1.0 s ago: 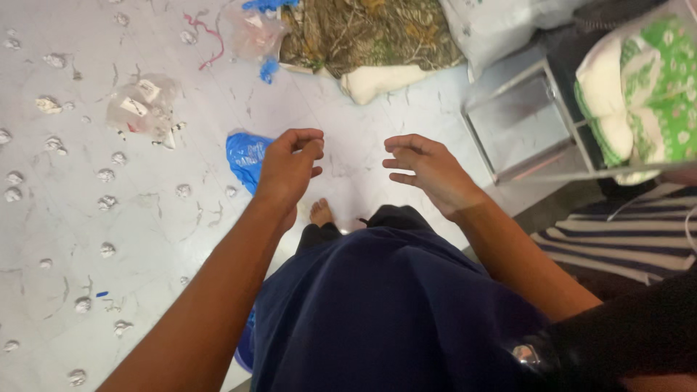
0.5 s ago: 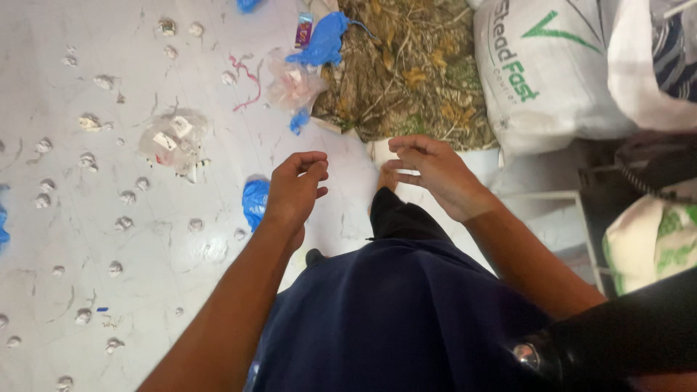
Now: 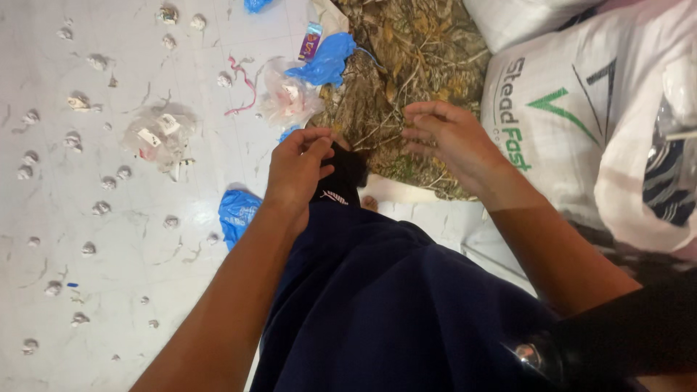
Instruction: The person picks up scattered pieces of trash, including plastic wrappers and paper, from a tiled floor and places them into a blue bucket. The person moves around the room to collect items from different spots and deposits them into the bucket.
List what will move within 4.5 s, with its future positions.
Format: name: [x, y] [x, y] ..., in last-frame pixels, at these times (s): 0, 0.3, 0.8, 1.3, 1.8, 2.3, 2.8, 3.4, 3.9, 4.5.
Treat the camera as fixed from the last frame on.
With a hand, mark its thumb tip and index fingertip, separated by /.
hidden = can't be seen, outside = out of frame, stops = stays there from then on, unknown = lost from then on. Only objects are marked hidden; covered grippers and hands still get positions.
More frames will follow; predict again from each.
torn blue plastic bag: [327, 61] [327, 61] [327, 61] [327, 61] [327, 61] [327, 61] [321, 64] [339, 52] outside outside
left hand: [326, 141]/[331, 136] [339, 56]/[342, 54] outside outside outside [330, 45]/[324, 48] [318, 67]/[316, 70] [334, 44]/[330, 42] outside outside
right hand: [417, 117]/[405, 111] [418, 22]/[406, 27] outside outside outside [330, 11]/[326, 18] [330, 49]/[310, 36] [340, 37]/[325, 42] outside outside

